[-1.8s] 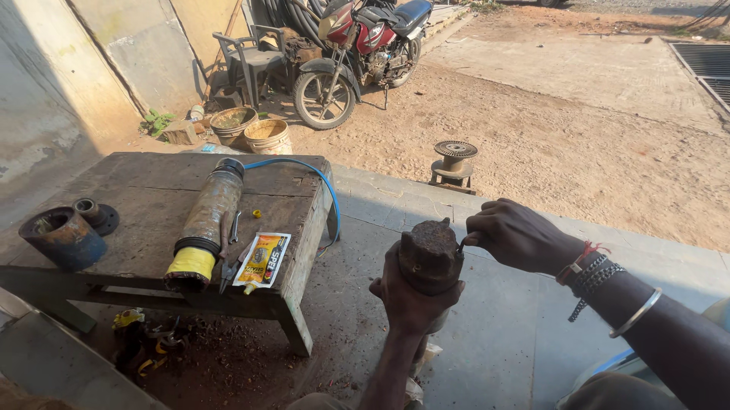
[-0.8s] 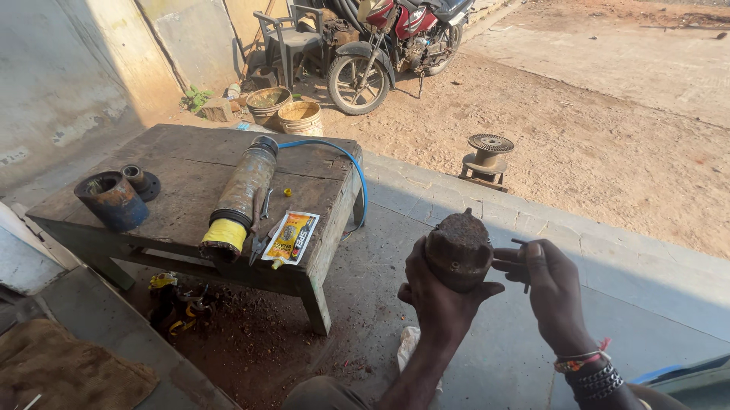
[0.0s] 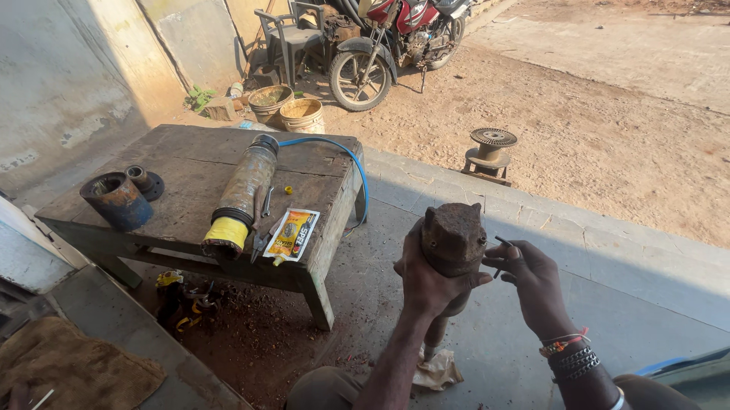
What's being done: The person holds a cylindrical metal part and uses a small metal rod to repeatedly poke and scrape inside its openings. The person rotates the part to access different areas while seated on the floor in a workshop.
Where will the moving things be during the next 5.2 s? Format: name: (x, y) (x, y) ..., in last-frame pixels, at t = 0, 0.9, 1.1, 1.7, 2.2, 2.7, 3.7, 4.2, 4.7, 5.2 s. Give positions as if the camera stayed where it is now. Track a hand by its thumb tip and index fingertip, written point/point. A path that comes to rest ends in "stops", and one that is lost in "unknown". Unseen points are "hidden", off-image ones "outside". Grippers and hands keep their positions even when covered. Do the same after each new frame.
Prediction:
rusty cylindrical metal part with shaft: (453, 251) (438, 251) (438, 250) (441, 253) (454, 251) (460, 255) (464, 268) (462, 260) (456, 263) (454, 264)
small L-shaped metal rod (hex key): (504, 244) (479, 232) (475, 232) (482, 226) (487, 226) (511, 219) (502, 252) (497, 234) (494, 243) (495, 247)
left hand: (500, 269)/(428, 198) (477, 274)/(431, 207) (474, 272)/(431, 207) (484, 276)/(440, 208) (500, 263)/(428, 207) (501, 281)/(450, 212) (506, 295)/(458, 213) (506, 274)/(437, 218) (496, 287)/(441, 217) (495, 294)/(450, 213)
right hand: (503, 237)/(487, 240) (502, 229)/(482, 224) (491, 223)/(475, 224) (482, 230)/(489, 219) (501, 235)/(503, 233) (516, 220)/(524, 225) (513, 244)/(506, 244) (503, 234)/(535, 245) (500, 238)/(516, 247) (512, 243)/(499, 241)

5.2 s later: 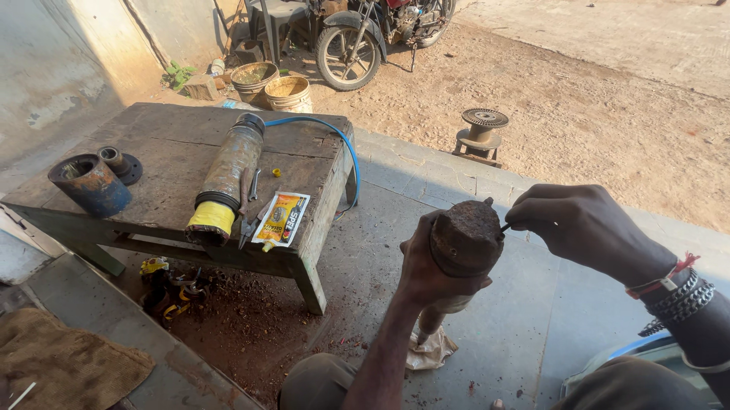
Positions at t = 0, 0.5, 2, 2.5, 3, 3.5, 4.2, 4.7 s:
rusty cylindrical metal part with shaft: (464, 247) (463, 250) (434, 247) (440, 257) (443, 260) (444, 243) (449, 240) (450, 239)
small L-shaped metal rod (hex key): (505, 228) (502, 235) (480, 221) (481, 241) (487, 240) (488, 219) (483, 209) (511, 199)
left hand: (508, 278)/(459, 193) (511, 280)/(460, 188) (477, 276)/(428, 192) (488, 291)/(441, 193) (494, 291)/(439, 193) (489, 260)/(425, 193) (487, 253)/(417, 205) (496, 258)/(430, 193)
right hand: (524, 223)/(510, 222) (510, 225)/(502, 226) (497, 224)/(480, 209) (501, 224)/(479, 230) (512, 223)/(482, 234) (493, 211)/(509, 204) (482, 223)/(480, 208) (519, 211)/(520, 208)

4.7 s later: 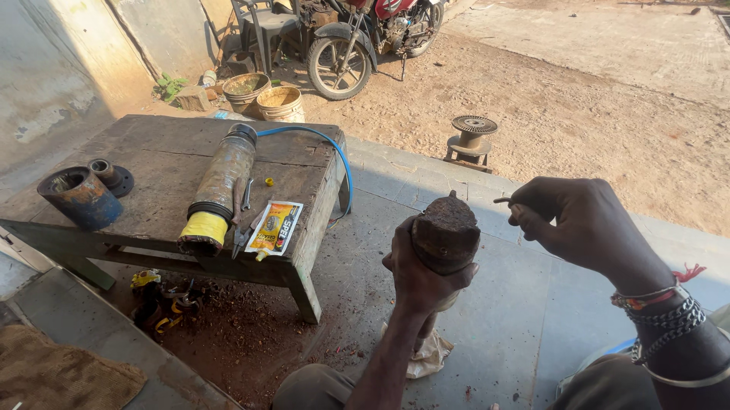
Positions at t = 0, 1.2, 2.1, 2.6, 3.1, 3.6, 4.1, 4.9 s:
rusty cylindrical metal part with shaft: (445, 241) (447, 272) (450, 259) (441, 254) (443, 260) (434, 255) (423, 262) (426, 261)
small L-shaped metal rod (hex key): (503, 200) (493, 252) hidden hidden hidden hidden (493, 251) (473, 246)
left hand: (490, 258)/(424, 197) (495, 308)/(451, 206) (478, 292)/(446, 221) (451, 293)/(421, 233) (442, 300)/(418, 235) (452, 294)/(421, 220) (462, 291)/(418, 203) (447, 296)/(410, 216)
right hand: (511, 212)/(512, 209) (508, 248)/(508, 240) (428, 386)/(428, 372) outside (410, 402)/(414, 405) (408, 360)/(407, 358) (498, 244)/(497, 243) (491, 229)/(476, 235)

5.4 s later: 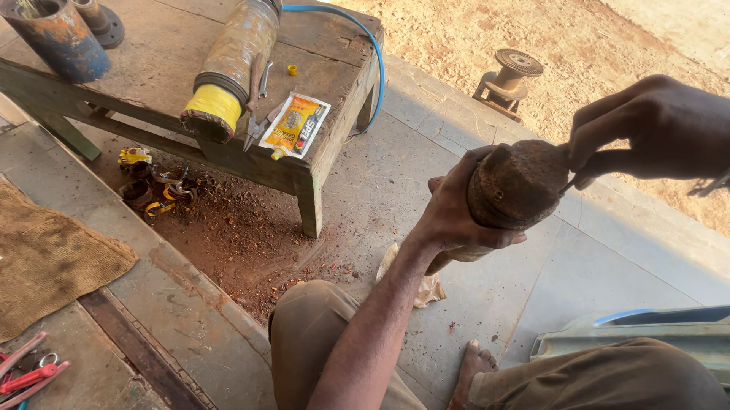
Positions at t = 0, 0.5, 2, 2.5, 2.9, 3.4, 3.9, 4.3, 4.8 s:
rusty cylindrical metal part with shaft: (513, 191) (512, 194) (512, 171) (518, 187) (523, 196) (539, 202) (555, 208) (546, 188) (527, 182)
small L-shaped metal rod (hex key): (568, 186) (564, 190) (594, 128) (564, 175) (567, 191) (581, 196) (591, 197) (587, 163) (596, 145)
left hand: (535, 237)/(510, 132) (547, 242)/(528, 124) (559, 201)/(507, 108) (567, 229)/(538, 115) (573, 242)/(545, 124) (586, 248)/(561, 127) (600, 246)/(564, 137) (589, 211)/(533, 131) (569, 214)/(520, 122)
right hand: (584, 180)/(582, 175) (574, 190)/(570, 165) (606, 138)/(602, 141) (575, 181)/(568, 170) (590, 184)/(576, 182) (588, 187)/(584, 176) (597, 199)/(637, 180) (601, 178)/(608, 185) (618, 159)/(604, 139)

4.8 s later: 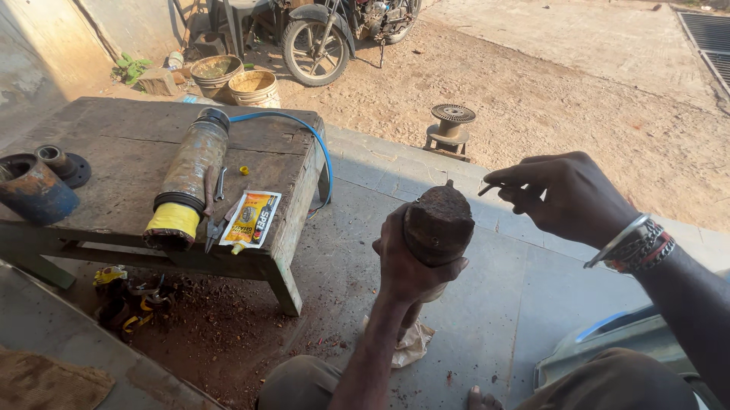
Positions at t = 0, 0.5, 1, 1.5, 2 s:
rusty cylindrical metal part with shaft: (438, 232) (427, 244) (430, 248) (433, 246) (447, 251)
small L-shaped metal rod (hex key): (486, 189) (467, 224) (474, 227) (478, 213) (480, 215)
left hand: (479, 252)/(419, 185) (468, 274)/(418, 186) (470, 282)/(418, 193) (473, 273)/(408, 200) (482, 267)/(412, 220)
right hand: (505, 197)/(490, 183) (484, 212)/(470, 217) (477, 222)/(477, 219) (487, 215)/(515, 211) (493, 221)/(503, 228)

